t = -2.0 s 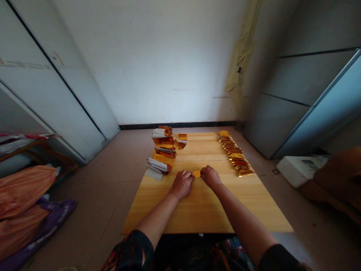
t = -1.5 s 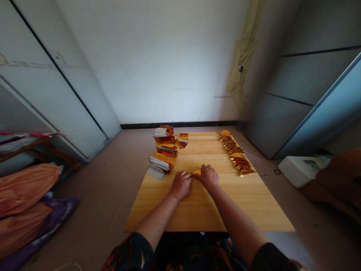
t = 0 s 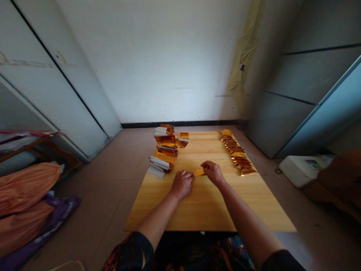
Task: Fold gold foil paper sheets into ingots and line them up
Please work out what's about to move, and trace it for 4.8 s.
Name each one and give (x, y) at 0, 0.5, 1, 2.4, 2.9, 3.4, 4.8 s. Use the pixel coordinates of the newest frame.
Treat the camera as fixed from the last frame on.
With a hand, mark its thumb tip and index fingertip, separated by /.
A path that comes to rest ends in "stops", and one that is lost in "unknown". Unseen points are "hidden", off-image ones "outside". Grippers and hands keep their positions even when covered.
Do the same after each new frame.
left hand: (191, 181)/(196, 179) (191, 181)/(196, 179) (191, 181)/(195, 179) (199, 172)/(201, 174) (200, 173)/(201, 174) (194, 175)/(197, 176) (194, 175)/(195, 172)
right hand: (206, 170)/(201, 167) (202, 175)/(199, 174) (212, 170)/(209, 169) (210, 173)/(212, 175) (211, 166)/(210, 165) (202, 169)/(200, 170) (203, 171)/(199, 170)

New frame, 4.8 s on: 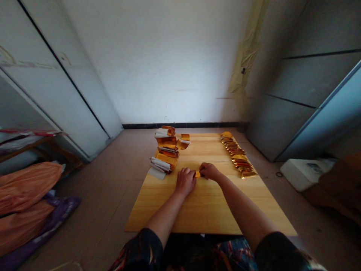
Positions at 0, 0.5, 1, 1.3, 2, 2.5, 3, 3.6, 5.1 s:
folded gold foil ingot: (198, 174) (198, 172) (198, 174) (196, 173) (197, 174) (196, 174) (197, 173) (199, 173) (248, 179)
right hand: (203, 173)/(200, 172) (202, 176)/(199, 173) (202, 173)/(203, 174) (201, 173)/(201, 175) (202, 173)/(202, 175) (200, 173)/(201, 175) (204, 173)/(203, 174) (207, 171)/(206, 174) (255, 178)/(256, 180)

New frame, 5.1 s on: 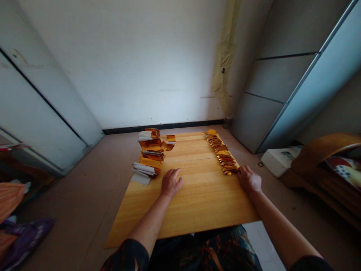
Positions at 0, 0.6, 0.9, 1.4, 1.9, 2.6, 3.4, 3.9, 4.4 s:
gold foil sheet with white back: hidden hidden hidden hidden hidden (149, 172) (148, 164) (146, 149) (181, 172)
left hand: (180, 177)/(182, 170) (180, 178)/(184, 174) (159, 162)/(160, 163) (143, 171)/(147, 174) (145, 175)/(147, 177) (144, 173)/(143, 176) (141, 165)/(143, 165) (143, 154)/(144, 153) (175, 176)/(173, 173)
right hand: (238, 171)/(239, 173) (222, 176)/(218, 175) (195, 177)/(193, 179) (189, 180)/(190, 183) (189, 180)/(190, 183) (189, 180)/(189, 183) (189, 180)/(189, 183) (178, 187)/(177, 187) (187, 164)/(191, 158)

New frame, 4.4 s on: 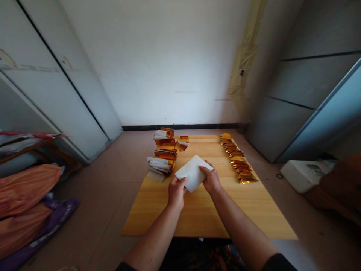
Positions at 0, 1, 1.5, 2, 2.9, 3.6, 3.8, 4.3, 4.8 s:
gold foil sheet with white back: (193, 173) (198, 187) (201, 178) (200, 178) stops
left hand: (188, 177)/(186, 173) (187, 192)/(191, 193) (191, 178)/(193, 173) (190, 179)/(192, 170) (190, 176)/(191, 167) (192, 175)/(189, 168) (192, 175)/(190, 168) (192, 175)/(191, 173) (193, 177)/(192, 179)
right hand: (201, 166)/(204, 161) (200, 176)/(198, 173) (207, 170)/(204, 170) (205, 178)/(204, 169) (204, 175)/(202, 171) (204, 177)/(201, 174) (204, 177)/(201, 174) (204, 174)/(202, 173) (203, 179)/(203, 181)

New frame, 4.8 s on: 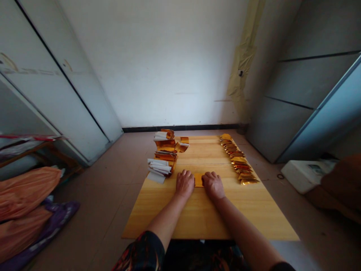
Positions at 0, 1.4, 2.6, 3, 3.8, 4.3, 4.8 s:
left hand: (193, 178)/(193, 180) (186, 185)/(194, 177) (192, 173)/(190, 177) stops
right hand: (204, 180)/(203, 182) (210, 185)/(205, 178) (206, 175)/(208, 178) (206, 174)/(207, 176) (207, 174)/(208, 176) (206, 174)/(209, 176) (206, 174)/(204, 175)

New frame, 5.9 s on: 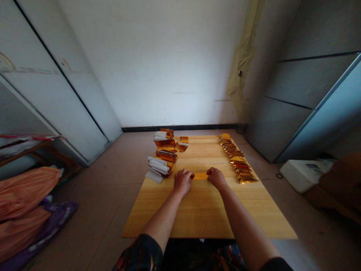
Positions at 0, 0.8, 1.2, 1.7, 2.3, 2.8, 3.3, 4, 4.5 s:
right hand: (211, 177)/(207, 174) (210, 175)/(208, 172) (211, 179)/(207, 175) (209, 181)/(206, 181) (209, 182)/(206, 182) (209, 176)/(209, 178) (208, 176)/(210, 178) (209, 175)/(210, 173) (208, 175)/(206, 176)

